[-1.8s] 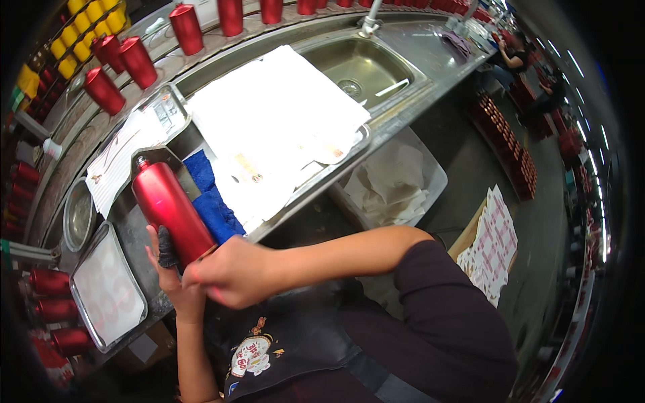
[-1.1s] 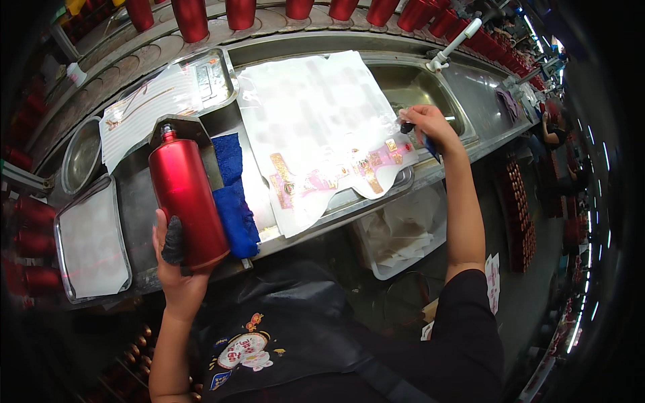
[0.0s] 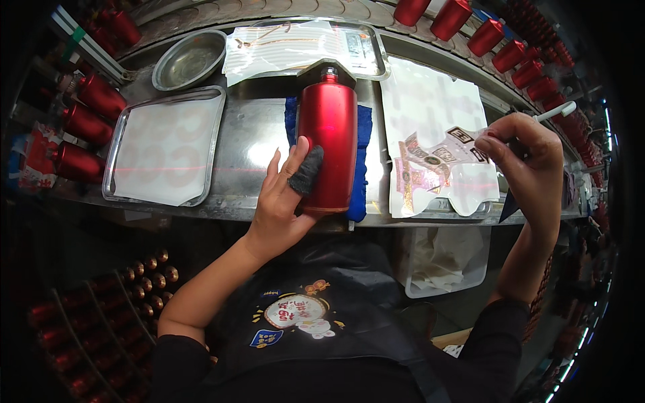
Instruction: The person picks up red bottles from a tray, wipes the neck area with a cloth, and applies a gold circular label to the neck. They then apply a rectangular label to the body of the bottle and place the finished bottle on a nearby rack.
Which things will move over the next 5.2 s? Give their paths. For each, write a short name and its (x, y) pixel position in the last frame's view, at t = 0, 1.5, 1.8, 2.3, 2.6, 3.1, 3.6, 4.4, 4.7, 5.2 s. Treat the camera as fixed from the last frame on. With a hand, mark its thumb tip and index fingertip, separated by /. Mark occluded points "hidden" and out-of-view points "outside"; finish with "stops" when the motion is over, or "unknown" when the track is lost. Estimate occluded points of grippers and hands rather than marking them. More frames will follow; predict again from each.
gold-lettered body label: (450, 150) (329, 148) stops
blue squeegee card: (509, 206) (401, 227) (400, 229) hidden hidden hidden hidden (392, 222) stops
left hand: (333, 212)/(326, 153) (309, 169)/(298, 131) (307, 174)/(297, 137) (324, 186)/(322, 133) (328, 188)/(326, 129) (319, 183)/(301, 120) (323, 193)/(315, 130) (320, 187)/(310, 122) stops
right hand: (481, 141)/(484, 135) (361, 178)/(366, 185) (360, 182)/(364, 189) (334, 172)/(338, 116) (340, 175)/(348, 118) (337, 178)/(341, 121) (333, 184)/(335, 125) (348, 188)/(351, 125) (347, 193)/(347, 130) (343, 197)/(347, 129)

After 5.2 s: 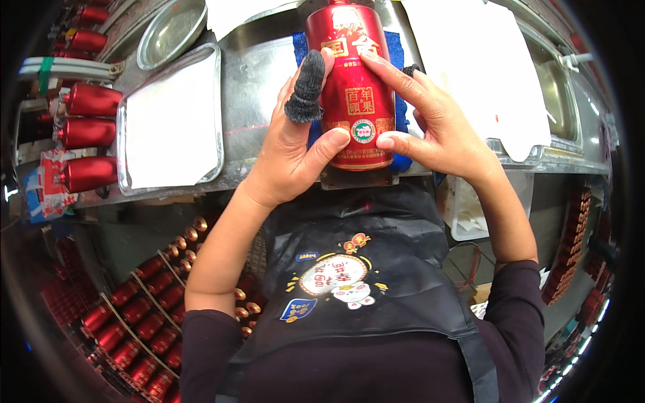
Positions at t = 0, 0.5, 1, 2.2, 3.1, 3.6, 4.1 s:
gold-lettered body label: (357, 87) (357, 86) (362, 91) (359, 88) (360, 86) (341, 91) (317, 88)
blue squeegee card: (439, 178) (478, 84) outside hidden (359, 9) (368, 157) (393, 143)
left hand: (344, 136)/(324, 60) (354, 155)/(327, 66) (358, 153)/(308, 60) (344, 144)/(294, 65) (362, 199)/(297, 80) (368, 162)/(308, 69) (365, 172)/(312, 79)
right hand: (379, 144)/(371, 60) (477, 38)/(450, 35) outside (374, 60)/(367, 48) (359, 14)/(359, 1) (376, 166)/(372, 179) (390, 142)/(402, 132)

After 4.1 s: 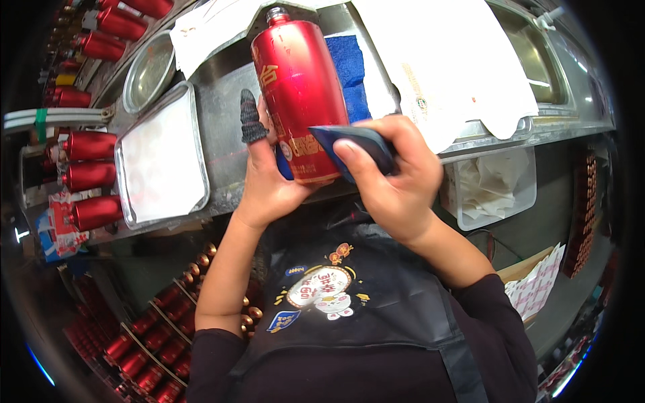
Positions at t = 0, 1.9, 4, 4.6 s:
red bottle: (300, 99) (316, 114) (321, 95) (277, 176)
gold-lettered body label: (279, 109) (332, 127) (320, 99) (282, 181)
blue squeegee card: (351, 149) (245, 104) (446, 59) hidden
left hand: (340, 180)/(275, 101) (340, 163)/(238, 124) (247, 25)/(265, 40) (189, 130)/(200, 117)
right hand: (346, 149)/(358, 136) (271, 115)/(264, 108) (438, 48)/(433, 28) (331, 235)/(290, 154)

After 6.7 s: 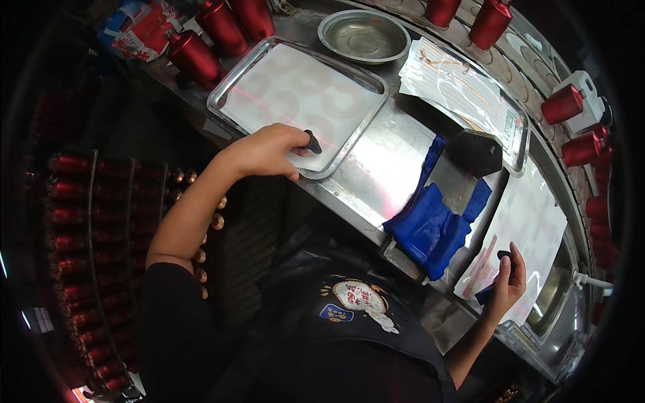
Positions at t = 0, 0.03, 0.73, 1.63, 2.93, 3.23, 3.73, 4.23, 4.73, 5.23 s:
blue squeegee card: (486, 294) (485, 295) (478, 294) (469, 299) (476, 296) (478, 288) (475, 288) (452, 302) (466, 365) (487, 331)
translucent white cover sheet: (299, 103) (300, 103) (302, 104) (301, 105) (310, 98) (328, 82) (325, 67) (379, 38) (520, 364) hidden
left hand: (296, 173)/(308, 151) (294, 172)/(307, 151) (286, 155)/(298, 141) (288, 163)/(302, 147) (296, 114)/(295, 106) (324, 60)/(329, 47) (289, 65)/(290, 60) (348, 3)/(380, 4) (465, 309)/(496, 331) (401, 196)/(426, 162)
right hand: (507, 261)/(513, 247) (506, 261)/(512, 247) (497, 257)/(503, 243) (488, 263)/(495, 250) (495, 259)/(501, 246) (495, 251)/(501, 237) (493, 252)/(498, 239) (475, 246)/(464, 217) (496, 366)/(491, 358) (468, 337)/(473, 336)

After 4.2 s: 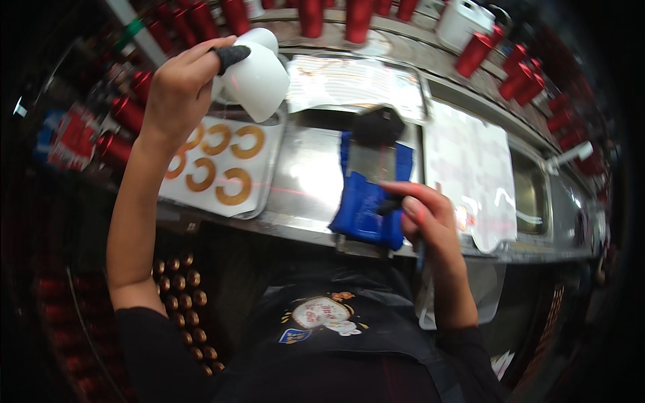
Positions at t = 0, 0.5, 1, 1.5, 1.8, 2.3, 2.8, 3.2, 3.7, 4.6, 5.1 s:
red bottle: (115, 150) (115, 150) (115, 150) (115, 150) (102, 161) (94, 162) (220, 129) (322, 146) (327, 158) (312, 155) (312, 155)
blue squeegee card: (420, 254) (488, 302) (488, 264) (484, 230) (475, 223) (479, 222) (406, 246) hidden hidden (401, 224) (395, 237)
translucent white cover sheet: (255, 78) (539, 266) hidden hidden hidden hidden hidden hidden hidden hidden hidden
left hand: (213, 63)/(234, 53) (440, 253)/(483, 253) (323, 193)/(328, 154) (132, 121)/(111, 123) (95, 144)/(76, 171) (54, 167)/(62, 162) (166, 92)/(195, 91) (329, 168)/(310, 105) (326, 203)/(308, 128) (190, 143)/(174, 134) (175, 132)/(170, 128)
right hand: (408, 197)/(388, 181) (518, 285)/(507, 281) (482, 283)/(486, 280) (505, 204)/(512, 191) (493, 195)/(499, 183) (492, 186)/(493, 171) (394, 188)/(390, 164) (323, 187)/(325, 125) (320, 202)/(334, 148) (383, 182)/(387, 150) (385, 199)/(389, 162)

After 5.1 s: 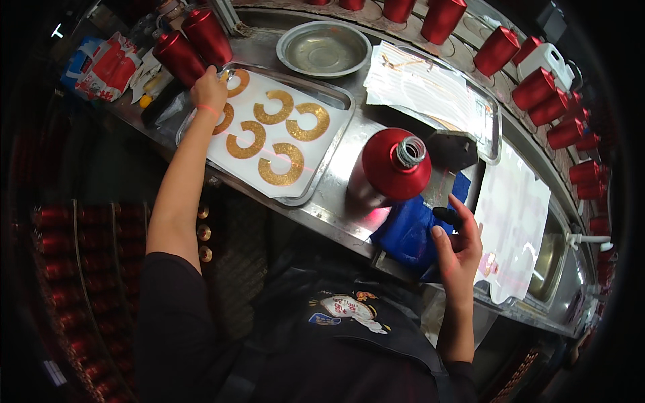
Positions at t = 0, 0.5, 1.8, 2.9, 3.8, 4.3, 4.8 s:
blue squeegee card: (431, 272) (320, 267) (427, 229) (419, 225) hidden hidden hidden
gold C-shaped neck label: (235, 82) (281, 150) (400, 184) (413, 162) (416, 165) (413, 164) (408, 162)
left hand: (221, 80)/(216, 75) (270, 135)/(257, 118) (384, 177)/(372, 129) (385, 172)/(377, 130) (394, 179)/(378, 132) (403, 191)/(382, 135) (395, 173)/(383, 132)
right hand: (435, 231)/(452, 197) (305, 217)/(299, 201) (424, 185)/(452, 134) (417, 171)/(444, 119) (408, 179)/(435, 125) (416, 169)/(432, 121) (406, 176)/(434, 118)

